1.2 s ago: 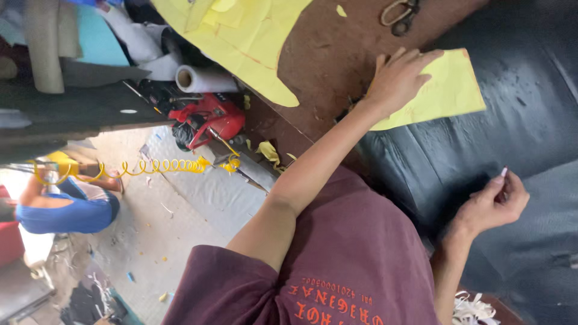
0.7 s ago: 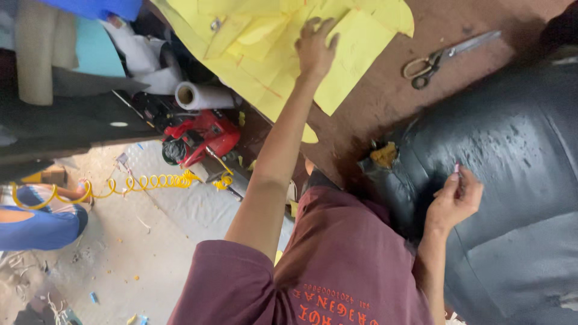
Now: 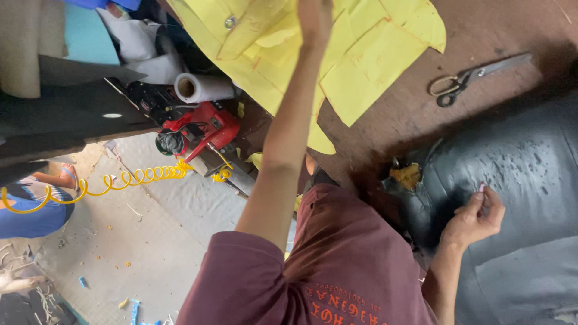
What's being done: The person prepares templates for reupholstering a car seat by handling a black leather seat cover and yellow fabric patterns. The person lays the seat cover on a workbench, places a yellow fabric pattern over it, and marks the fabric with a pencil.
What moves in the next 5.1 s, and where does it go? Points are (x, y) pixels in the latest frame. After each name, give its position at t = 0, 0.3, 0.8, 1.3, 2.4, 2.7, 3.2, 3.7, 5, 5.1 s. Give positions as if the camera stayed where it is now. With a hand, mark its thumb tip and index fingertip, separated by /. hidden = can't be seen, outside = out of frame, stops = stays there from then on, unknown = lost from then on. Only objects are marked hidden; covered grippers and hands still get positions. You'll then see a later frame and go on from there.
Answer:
large rounded yellow pattern piece: hidden hidden hidden hidden hidden (501, 214) (494, 199) (493, 197) (501, 197) (503, 196)
short pencil: (482, 191) (461, 179) (471, 176) (485, 176) (533, 277) (516, 252) (505, 227) (506, 225) (535, 252) (544, 269)
left hand: outside (331, 26)/outside outside outside unknown
right hand: (478, 191)/(482, 187) (462, 182)/(465, 177) (466, 180)/(470, 174) (481, 177)/(487, 172) (529, 281)/(535, 277) (512, 257)/(517, 253) (501, 232)/(508, 228) (505, 233)/(510, 226) (530, 256)/(538, 251) (541, 268)/(546, 263)

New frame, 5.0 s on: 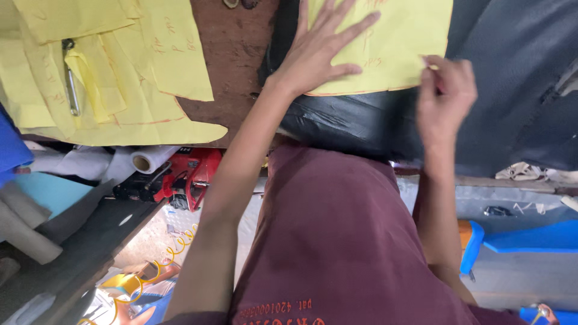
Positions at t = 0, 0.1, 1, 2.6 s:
large rounded yellow pattern piece: (377, 32) (377, 30) (188, 9) (154, 39)
short pencil: (428, 63) (465, 68) (343, 77) (323, 67)
left hand: (352, 84)/(374, 26) (342, 44)/outside (158, 52)/(98, 33) unknown
right hand: (429, 72)/(428, 60) (460, 70)/(463, 59) (342, 80)/(335, 69) (328, 96)/(317, 79)

